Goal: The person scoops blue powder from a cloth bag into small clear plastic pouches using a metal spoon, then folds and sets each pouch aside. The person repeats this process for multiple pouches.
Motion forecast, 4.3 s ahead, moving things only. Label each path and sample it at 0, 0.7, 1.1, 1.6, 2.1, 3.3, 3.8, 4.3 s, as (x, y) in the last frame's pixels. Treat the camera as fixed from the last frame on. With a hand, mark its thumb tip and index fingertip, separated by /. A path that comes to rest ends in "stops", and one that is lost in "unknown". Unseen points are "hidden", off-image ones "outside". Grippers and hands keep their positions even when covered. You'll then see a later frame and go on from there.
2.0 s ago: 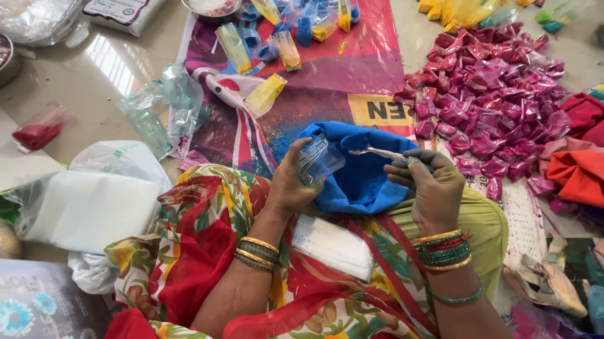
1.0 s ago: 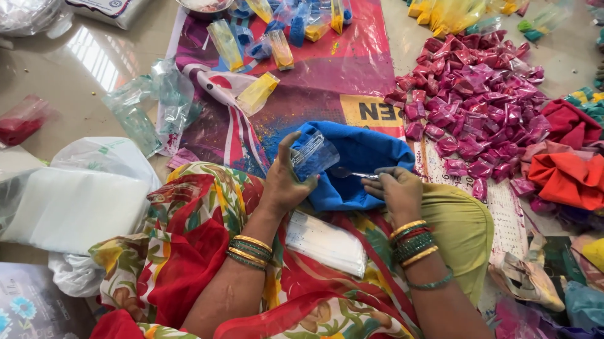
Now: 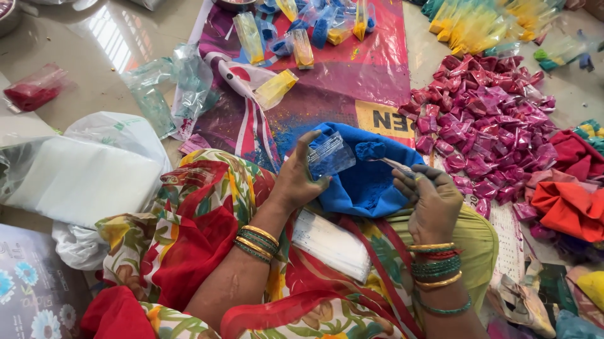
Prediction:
metal spoon: (392, 163) (360, 161) (371, 185) (371, 175) (393, 164) (369, 177) (376, 167) (392, 152)
right hand: (420, 173)/(417, 167) (381, 179)/(372, 165) (398, 180)/(392, 178) (388, 176)/(385, 171) (427, 173)/(423, 167) (383, 174)/(378, 170) (405, 171)/(400, 166) (428, 159)/(421, 151)

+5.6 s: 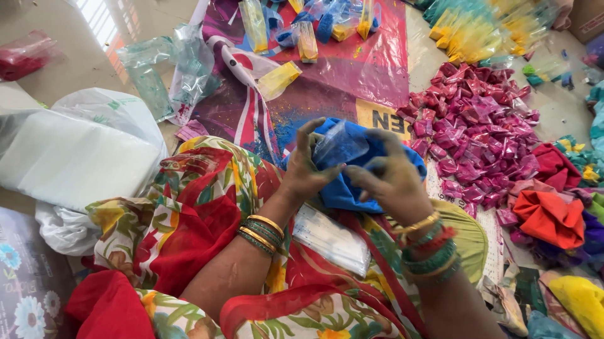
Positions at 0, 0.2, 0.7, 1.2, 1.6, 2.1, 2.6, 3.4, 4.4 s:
small clear plastic pouch: (340, 145) (345, 145) (365, 139) (359, 143) (361, 137) (358, 149) (330, 131) (330, 135) (338, 141)
left hand: (343, 168)/(320, 119) (349, 177)/(327, 119) (331, 152)/(336, 144) (327, 145)/(326, 146) (331, 141)/(334, 141) (354, 175)/(352, 146) (316, 142)/(331, 136) (307, 132)/(331, 138) (317, 137)/(334, 140)
right hand: (359, 169)/(370, 140) (362, 153)/(362, 150) (395, 144)/(393, 136) (397, 152)/(394, 147) (394, 140)/(395, 134) (375, 156)/(377, 136) (384, 189)/(393, 181) (385, 184)/(390, 186) (425, 175)/(428, 181)

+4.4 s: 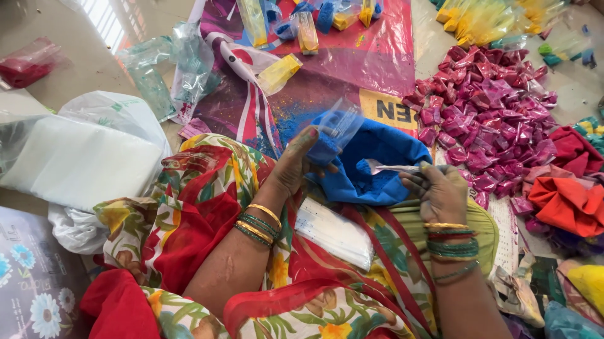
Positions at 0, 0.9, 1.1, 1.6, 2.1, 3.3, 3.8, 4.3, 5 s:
metal spoon: (391, 169) (430, 125) (393, 171) hidden hidden hidden hidden hidden hidden
small clear plastic pouch: (334, 132) (343, 138) (345, 136) (345, 106) outside hidden hidden hidden hidden
small clear plastic pouch: hidden hidden hidden hidden hidden hidden (365, 207) (370, 195) (365, 202)
left hand: (311, 129)/(331, 131) (325, 138)/(338, 139) (338, 152)/(339, 138) (324, 127)/(315, 101) (271, 103)/(275, 101) (329, 142)/(332, 146) (350, 186)/(352, 184) (361, 181)/(350, 182) (366, 184)/(352, 184)
right hand: (427, 161)/(430, 167) (450, 139)/(465, 151) (425, 155)/(441, 146) (361, 99)/(363, 97) outside (343, 237)/(350, 211) (378, 220)/(374, 214) (376, 203)/(374, 174) (376, 220)/(375, 202)

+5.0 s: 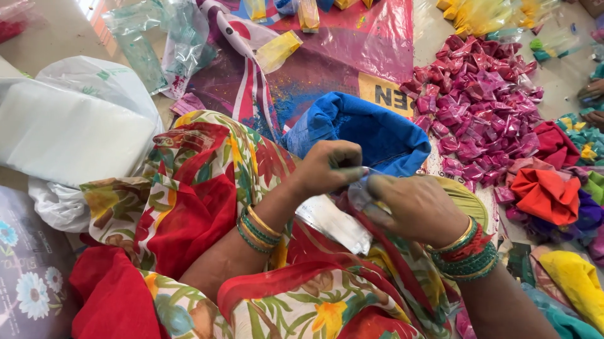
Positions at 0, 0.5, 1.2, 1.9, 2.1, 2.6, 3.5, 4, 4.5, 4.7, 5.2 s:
metal spoon: hidden hidden hidden hidden hidden hidden (409, 134) (392, 118) (367, 159) (369, 155) (392, 149)
small clear plastic pouch: (363, 190) (378, 189) (358, 163) (333, 130) (331, 126) (328, 124) (332, 126) (335, 127) (333, 124) (330, 127) (330, 141)
left hand: (366, 172)/(351, 172) (371, 211)/(396, 158) (346, 181)/(362, 147) (334, 153)/(328, 118) (335, 150)/(329, 118) (333, 149)/(327, 117) (327, 150)/(326, 117) (328, 152)/(326, 117) (329, 150)/(324, 114) (331, 151)/(323, 117) (334, 164)/(324, 129)
right hand: (374, 209)/(374, 191) (388, 213)/(376, 201) (418, 167)/(415, 157) (402, 155)/(396, 151) (387, 155)/(387, 149) (372, 157)/(369, 159) (449, 143)/(440, 137) (415, 141)/(410, 131) (374, 151)/(373, 150) (376, 150)/(373, 147) (413, 161)/(410, 155)

